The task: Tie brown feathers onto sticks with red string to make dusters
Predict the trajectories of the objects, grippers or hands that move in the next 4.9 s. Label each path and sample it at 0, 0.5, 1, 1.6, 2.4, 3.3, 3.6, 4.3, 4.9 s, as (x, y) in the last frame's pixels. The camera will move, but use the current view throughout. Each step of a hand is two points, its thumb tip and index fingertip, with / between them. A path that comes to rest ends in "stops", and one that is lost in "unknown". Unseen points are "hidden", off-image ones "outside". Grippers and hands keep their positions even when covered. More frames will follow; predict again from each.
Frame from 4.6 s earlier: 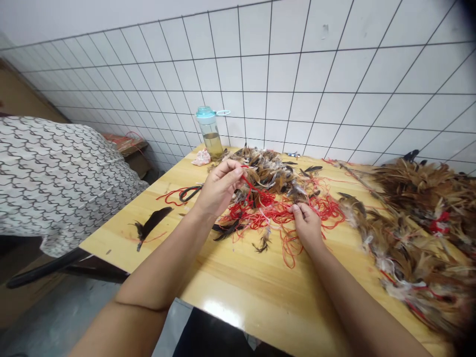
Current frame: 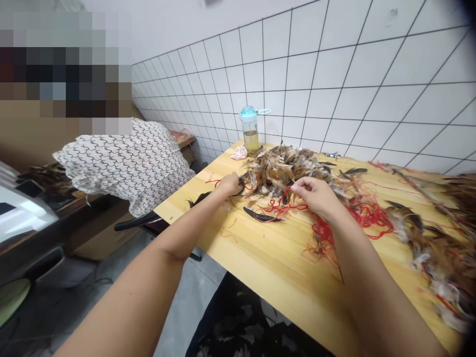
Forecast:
length of red string: (277, 206) (279, 209) (271, 201) (261, 201) (258, 197) (257, 202) (258, 202) (264, 202) (264, 201)
black scissors: (241, 183) (240, 183) (286, 212) (277, 208) (273, 210) (286, 231) (283, 227) (276, 215) (276, 211)
left hand: (243, 187)/(237, 181) (253, 186)/(254, 182) (297, 218)/(308, 220) (290, 210)/(297, 211) (284, 215)/(298, 216) (290, 235)/(314, 239) (292, 227)/(308, 241) (286, 218)/(302, 226) (285, 215)/(301, 220)
right hand: (291, 187)/(294, 192) (309, 176)/(310, 181) (314, 177)/(314, 182) (293, 185)/(294, 190) (314, 161)/(319, 169) (292, 172)/(295, 177) (292, 170)/(296, 176) (298, 187)/(301, 184) (291, 200)/(304, 212)

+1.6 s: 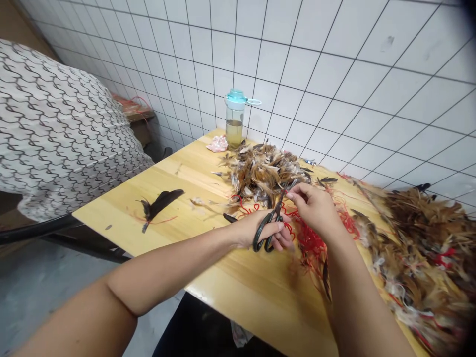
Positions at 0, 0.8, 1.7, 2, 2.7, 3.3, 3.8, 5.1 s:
length of red string: (249, 208) (252, 208) (259, 218) (258, 218) (257, 213) (257, 211) hidden (258, 218)
black scissors: (272, 220) (272, 225) (282, 249) (279, 245) (275, 232) (276, 227) (269, 211) (278, 243)
left hand: (290, 225)/(291, 223) (289, 235)/(297, 232) (293, 258)/(312, 258) (297, 250)/(307, 262) (292, 239)/(302, 245) (290, 235)/(301, 237) (282, 214)/(297, 214) (289, 248)/(311, 259)
right hand: (289, 194)/(288, 198) (330, 174)/(327, 182) (314, 187)/(312, 192) (313, 185)/(311, 191) (303, 200)/(301, 195) (290, 212)/(301, 226) (294, 216)/(298, 229) (297, 194)/(300, 213)

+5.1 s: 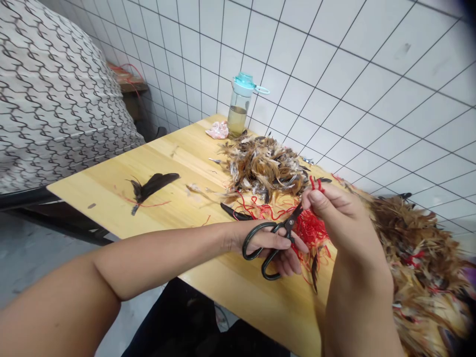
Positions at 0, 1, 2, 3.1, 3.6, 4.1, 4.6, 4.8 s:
length of red string: (264, 210) (258, 206) (289, 221) (264, 214) (237, 201) (261, 214) (264, 206) (264, 206)
black scissors: (278, 236) (276, 226) (267, 233) (268, 241) stops
left hand: (290, 241)/(309, 254) (298, 234)/(299, 243) (263, 238)/(278, 232) (265, 199)/(263, 192) (233, 182)/(232, 179) (240, 175)/(243, 176) (251, 191)/(255, 187) (249, 189)/(252, 191)
right hand: (308, 189)/(306, 209) (357, 180)/(346, 199) (460, 197)/(423, 204) (262, 192)/(262, 199) (260, 192)/(273, 179) (289, 192)/(287, 191) (294, 217)/(289, 222) (280, 223)/(275, 226)

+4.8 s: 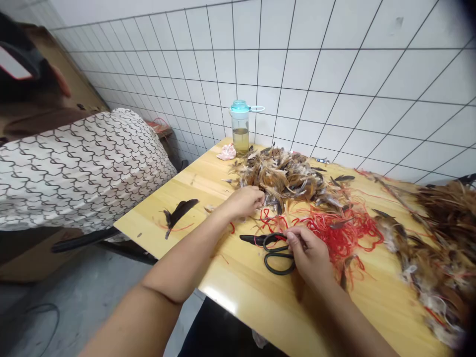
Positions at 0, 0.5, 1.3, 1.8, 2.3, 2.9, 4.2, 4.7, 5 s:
small bunch of brown feathers: hidden (279, 205) (287, 207) (288, 206) (287, 208) (290, 208) (285, 206) stops
left hand: (259, 203)/(262, 204) (281, 197)/(275, 197) (289, 208)/(282, 208) (288, 212)/(284, 211) (258, 200)/(263, 200) (284, 204)/(276, 205) (241, 206)/(240, 205) (254, 184)/(247, 186) (275, 196)/(264, 198)
right hand: (289, 234)/(286, 237) (285, 213)/(281, 215) (292, 215)/(289, 215) (286, 218)/(282, 222) (289, 215)/(287, 221) (290, 216)/(286, 221) (286, 218)/(285, 224) stops

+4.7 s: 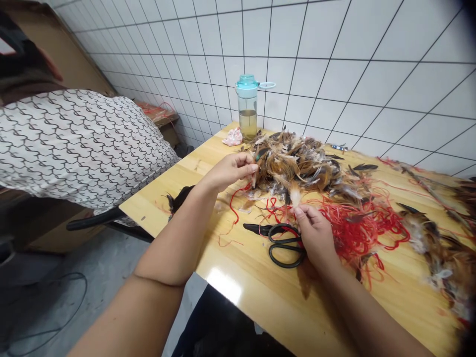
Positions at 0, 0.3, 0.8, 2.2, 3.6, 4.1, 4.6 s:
left hand: (260, 169)/(252, 171) (284, 182)/(272, 185) (294, 192)/(280, 192) (300, 198)/(292, 198) (248, 180)/(248, 179) (243, 191)/(244, 195) (270, 190)/(270, 182)

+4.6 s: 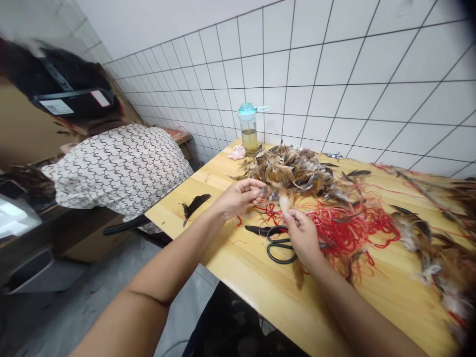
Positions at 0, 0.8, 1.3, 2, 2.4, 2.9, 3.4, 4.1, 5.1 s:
tangle of red string: (346, 226) (346, 226) (346, 226) (346, 226) (346, 226) (346, 226) (346, 226) (335, 229) (350, 235)
small bunch of brown feathers: (284, 201) (297, 198) (290, 200) (293, 202) (292, 203) (293, 200) (351, 192) outside (436, 241)
left hand: (263, 194)/(265, 188) (292, 203)/(286, 203) (288, 208)/(285, 207) (289, 214)/(284, 215) (265, 184)/(265, 183) (274, 192)/(277, 188) (286, 210)/(288, 208) (405, 248)/(400, 247) (333, 226)/(333, 221)
right hand: (284, 213)/(281, 218) (295, 208)/(291, 213) (289, 210)/(286, 217) (288, 212)/(287, 219) (289, 212)/(288, 222) (292, 211)/(289, 219) (342, 207)/(331, 210) outside unknown

